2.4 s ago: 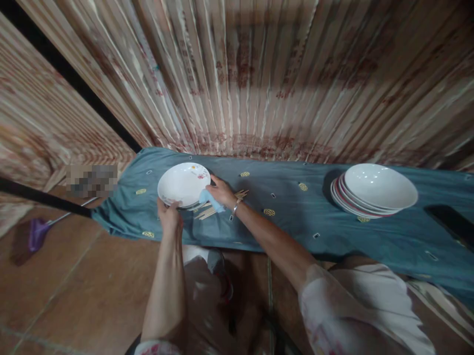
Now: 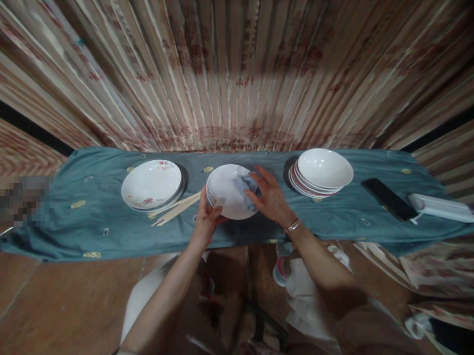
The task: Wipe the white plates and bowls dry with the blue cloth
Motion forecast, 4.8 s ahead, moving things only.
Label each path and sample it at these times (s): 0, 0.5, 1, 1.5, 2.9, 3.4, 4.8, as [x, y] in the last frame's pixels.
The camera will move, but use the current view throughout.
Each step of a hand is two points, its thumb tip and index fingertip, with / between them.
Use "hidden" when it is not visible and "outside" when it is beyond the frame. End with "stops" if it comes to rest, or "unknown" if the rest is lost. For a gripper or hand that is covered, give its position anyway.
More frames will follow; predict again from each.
white floral plate: [232, 191] [238, 195] [244, 200] [239, 195] [246, 199] [238, 195] [241, 196]
light blue cloth: [247, 185] [246, 185] [232, 187] [225, 203] [227, 191] [233, 210] [224, 203]
left hand: [225, 206]/[203, 186] [231, 209]/[211, 189] [234, 213]/[216, 190] [228, 211]/[210, 189] [235, 213]/[217, 191] [230, 209]/[210, 189] [230, 209]/[211, 188]
right hand: [247, 191]/[247, 175] [251, 192]/[245, 183] [234, 198]/[226, 186] [228, 210]/[218, 211] [234, 200]/[222, 194] [237, 216]/[232, 219] [230, 212]/[223, 214]

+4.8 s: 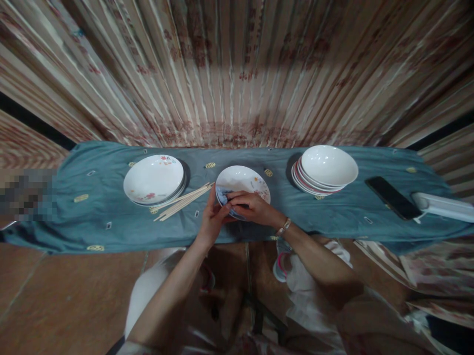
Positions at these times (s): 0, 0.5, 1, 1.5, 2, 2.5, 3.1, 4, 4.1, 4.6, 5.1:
light blue cloth: [227, 199] [240, 205] [248, 188] [245, 177] [226, 184] [231, 204] [248, 195] [226, 190] [224, 194] [230, 201] [236, 197]
right hand: [232, 208]/[225, 210] [246, 209]/[244, 215] [252, 196]/[252, 201] [247, 185]/[241, 179] [231, 194]/[221, 187] [235, 211]/[229, 212] [252, 200]/[251, 204] [233, 202]/[223, 201] [232, 207]/[224, 206] [236, 216]/[224, 209] [233, 221]/[235, 209]

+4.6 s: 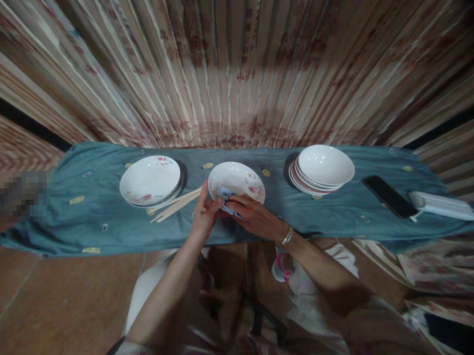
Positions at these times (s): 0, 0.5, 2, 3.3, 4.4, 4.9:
white floral plate: [236, 188] [237, 185] [237, 186] [248, 193] [241, 187] [248, 192]
light blue cloth: [227, 201] [233, 197] [236, 203] [229, 184] [258, 202] [284, 176]
left hand: [225, 199]/[208, 180] [226, 197]/[207, 177] [228, 199]/[208, 179] [236, 204]/[221, 182] [226, 189]/[215, 171] [214, 185]/[217, 184]
right hand: [233, 216]/[221, 209] [230, 222]/[232, 210] [240, 199]/[240, 213] [233, 192]/[226, 189] [243, 202]/[240, 199] [273, 183]/[269, 181]

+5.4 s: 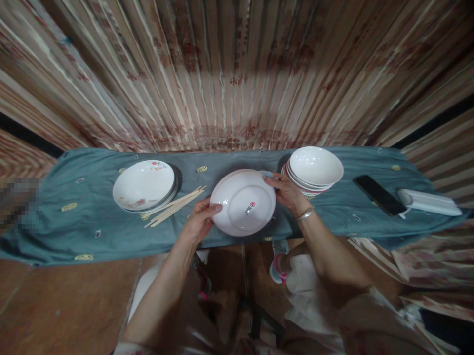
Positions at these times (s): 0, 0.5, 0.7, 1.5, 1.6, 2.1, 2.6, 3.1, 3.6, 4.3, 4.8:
white floral plate: [243, 202] [243, 197] [238, 196] [227, 195] [228, 195] [232, 192] [232, 189] [231, 192] [229, 198] [227, 201] [228, 196]
light blue cloth: [270, 177] [267, 163] [270, 163] [217, 190] [220, 189] [226, 181] [241, 167] [237, 170] [231, 173] [224, 180] [225, 178]
left hand: [223, 207]/[224, 202] [233, 207]/[233, 202] [231, 205]/[230, 200] [229, 205]/[228, 204] [231, 207]/[229, 207] [236, 203]/[234, 204] [234, 202]/[233, 201] [234, 210]/[231, 204] [238, 218]/[234, 197] [234, 212]/[233, 205] [239, 208]/[234, 212]
right hand: [263, 179]/[259, 177] [272, 161]/[268, 161] [274, 160]/[268, 159] [223, 204]/[214, 181] [221, 205]/[213, 182] [231, 194]/[223, 172] [243, 179]/[239, 159] [241, 178]/[235, 162] [237, 180]/[230, 166] [229, 191]/[220, 171] [228, 194]/[221, 170]

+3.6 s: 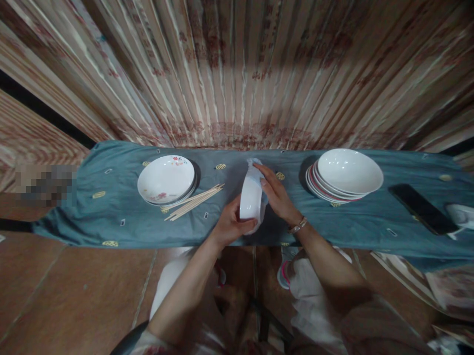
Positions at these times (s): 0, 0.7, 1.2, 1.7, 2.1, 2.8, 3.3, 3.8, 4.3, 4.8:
white floral plate: [252, 198] [251, 202] [252, 197] [262, 196] [263, 193] [266, 199] [264, 197] [253, 187] [255, 195] [262, 197]
light blue cloth: [255, 173] [248, 180] [250, 178] [276, 186] [278, 184] [267, 171] [280, 186] [266, 201] [274, 173] [269, 173]
left hand: [262, 221]/[256, 198] [258, 215]/[257, 207] [265, 211]/[258, 215] [271, 214]/[269, 207] [268, 212]/[267, 207] [273, 215]/[271, 211] [267, 211]/[268, 204] [257, 202]/[256, 190] [241, 191]/[250, 189] [263, 207]/[263, 198]
right hand: [262, 180]/[253, 164] [253, 191]/[244, 170] [253, 195]/[246, 169] [273, 171]/[264, 160] [277, 172]/[269, 158] [272, 180]/[262, 163] [276, 172]/[264, 168] [262, 183]/[254, 189] [269, 179]/[264, 173] [276, 180]/[265, 163]

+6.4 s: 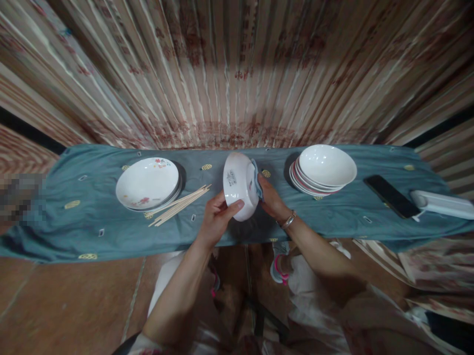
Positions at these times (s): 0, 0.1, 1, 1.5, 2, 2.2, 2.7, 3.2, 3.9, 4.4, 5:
white floral plate: [241, 185] [239, 185] [240, 186] [244, 190] [252, 195] [252, 192] [241, 180] [240, 186] [230, 185] [227, 184] [238, 189]
light blue cloth: [257, 182] [255, 185] [255, 178] [250, 171] [259, 167] [267, 175] [255, 194] [255, 179] [247, 175] [239, 184] [246, 174]
left hand: [245, 203]/[245, 191] [244, 201]/[244, 191] [247, 203]/[246, 190] [252, 208]/[250, 200] [260, 218]/[261, 208] [258, 215]/[259, 205] [250, 204]/[248, 194] [229, 195]/[238, 185] [231, 190]/[229, 184] [229, 188]/[226, 182] [241, 195]/[240, 188]
right hand: [258, 173]/[246, 175] [255, 177]/[244, 179] [252, 179]/[248, 169] [254, 183]/[248, 161] [266, 168]/[253, 158] [267, 166]/[254, 165] [251, 181]/[241, 185] [252, 177]/[245, 181] [250, 186]/[250, 170] [242, 201]/[235, 181] [249, 187]/[245, 168]

